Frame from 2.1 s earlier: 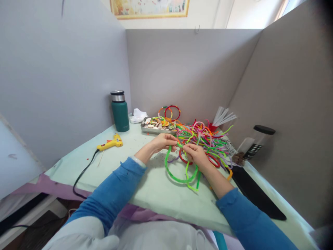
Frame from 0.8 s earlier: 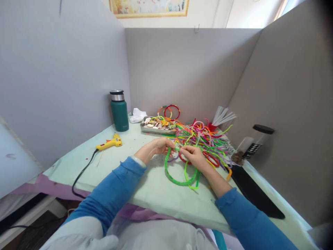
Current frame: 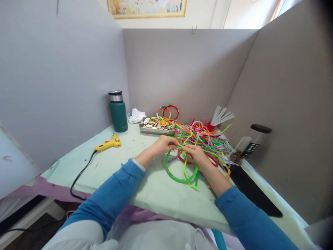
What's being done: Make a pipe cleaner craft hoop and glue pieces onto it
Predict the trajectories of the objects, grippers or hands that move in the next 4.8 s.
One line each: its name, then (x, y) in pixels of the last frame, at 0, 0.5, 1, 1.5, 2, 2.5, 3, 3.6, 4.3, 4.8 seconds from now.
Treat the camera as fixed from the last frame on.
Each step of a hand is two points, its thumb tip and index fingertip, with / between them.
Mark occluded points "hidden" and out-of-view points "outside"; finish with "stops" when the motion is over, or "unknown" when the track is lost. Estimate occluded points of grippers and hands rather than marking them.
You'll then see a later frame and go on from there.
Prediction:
green pipe cleaner hoop: (182, 169) (182, 171) (183, 172) (181, 151) (176, 148) (165, 150) (163, 153) (155, 146) stops
lime green pipe cleaner: (186, 172) (186, 172) (186, 172) (186, 172) (186, 172) (185, 166) (190, 170) (181, 165) (198, 156) (190, 158)
left hand: (177, 147)/(179, 147) (177, 150)/(177, 150) (177, 152)/(176, 155) (172, 140)/(171, 144) (171, 134)/(170, 139) (163, 134)/(162, 140) (158, 145)/(157, 144) (176, 155)/(174, 154) (164, 149)/(164, 150) (166, 141)/(167, 141)
right hand: (182, 147)/(185, 152) (182, 149)/(184, 154) (180, 150)/(184, 155) (186, 142)/(183, 147) (185, 144)/(183, 148) (188, 144)/(186, 144) (188, 153)/(188, 154) (186, 153)/(189, 154) (196, 148)/(195, 147) (193, 149)/(192, 149)

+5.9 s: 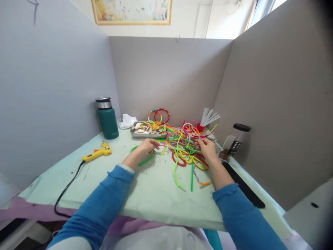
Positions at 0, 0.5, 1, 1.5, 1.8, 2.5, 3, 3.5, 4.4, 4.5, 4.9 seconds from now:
red pipe cleaner: hidden hidden hidden hidden hidden hidden (198, 136) (179, 136) (168, 146) (168, 146) (174, 147)
left hand: (155, 149)/(160, 146) (158, 147)/(161, 146) (159, 148)/(161, 147) (159, 148)/(162, 147) (160, 149)/(162, 144) (165, 155)/(166, 156) (166, 155)/(165, 158) (166, 145)/(166, 149) (165, 144)/(165, 142) (165, 145)/(165, 142) (169, 157)/(166, 159)
right hand: (198, 139)/(197, 141) (207, 136)/(204, 137) (208, 138)/(205, 139) (198, 143)/(199, 140) (193, 145)/(191, 145) (189, 149)/(185, 143) (202, 138)/(200, 134) (177, 142)/(173, 136) (171, 151)/(168, 148) (171, 149)/(170, 148) (184, 143)/(180, 140)

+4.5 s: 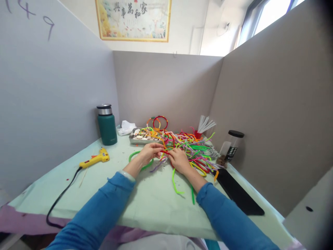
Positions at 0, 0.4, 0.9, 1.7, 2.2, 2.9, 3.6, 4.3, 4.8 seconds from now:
yellow-handled scissors: (198, 169) (198, 169) (198, 169) (198, 169) (199, 171) (201, 171) (181, 162) (178, 160) (176, 161)
red pipe cleaner: (166, 151) (173, 153) (164, 144) (166, 146) (166, 149) (167, 149) (165, 147) (168, 148) (165, 147)
left hand: (164, 150)/(164, 148) (167, 163)/(165, 165) (162, 151)/(160, 153) (162, 153)/(162, 152) (164, 154)/(162, 155) (165, 155)/(163, 157) (161, 147)/(160, 149) (167, 153)/(165, 156) (166, 152)/(167, 149)
right hand: (170, 155)/(168, 153) (183, 149)/(178, 146) (190, 146)/(189, 148) (197, 164)/(196, 162) (199, 170)/(195, 162) (204, 172)/(197, 163) (178, 158)/(176, 156) (173, 157)/(174, 157) (171, 160)/(175, 159)

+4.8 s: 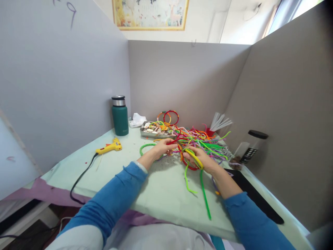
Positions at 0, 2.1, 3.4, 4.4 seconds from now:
yellow-handled scissors: (191, 156) hidden (206, 160) (206, 160)
left hand: (178, 147)/(178, 144) (176, 147)/(174, 152) (173, 141)/(171, 144) (139, 139)/(140, 139)

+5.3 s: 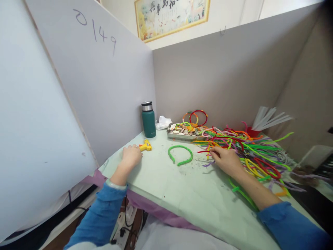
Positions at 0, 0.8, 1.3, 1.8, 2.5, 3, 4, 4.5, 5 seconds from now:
left hand: (142, 153)/(140, 151) (206, 151)/(206, 152) (199, 147)/(199, 150) (200, 148)/(203, 150) (206, 147)/(205, 149) (211, 148)/(210, 152) (209, 149)/(208, 151) (205, 152)/(207, 155) (201, 147)/(203, 149)
right hand: (212, 152)/(210, 152) (210, 152)/(209, 155) (208, 154)/(207, 156) (240, 170)/(234, 163) (222, 146)/(220, 146) (212, 147)/(210, 148) (209, 150)/(211, 153) (208, 154)/(211, 158) (207, 151)/(210, 156)

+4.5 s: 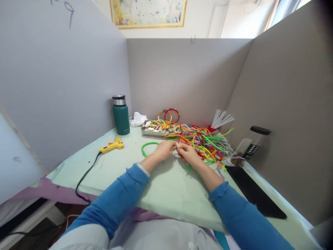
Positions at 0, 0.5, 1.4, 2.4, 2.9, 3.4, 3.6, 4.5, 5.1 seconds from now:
yellow-handled scissors: (207, 154) (207, 154) (207, 154) (209, 151) (209, 150) (196, 150) (186, 151) (181, 151) (181, 151)
red pipe cleaner: (177, 147) (175, 145) (176, 146) (172, 148) (172, 148) (174, 148) (172, 147) (170, 146) (169, 146)
left hand: (175, 148)/(176, 150) (172, 143)/(174, 145) (179, 143)/(176, 146) (177, 145)/(175, 144) (178, 143)/(175, 145) (178, 143)/(176, 143) (176, 142)/(175, 142) (174, 143)/(173, 142) (174, 141)/(172, 140)
right hand: (177, 149)/(179, 152) (176, 146)/(179, 150) (178, 146)/(178, 149) (203, 151)/(202, 151) (207, 148)/(212, 145) unknown

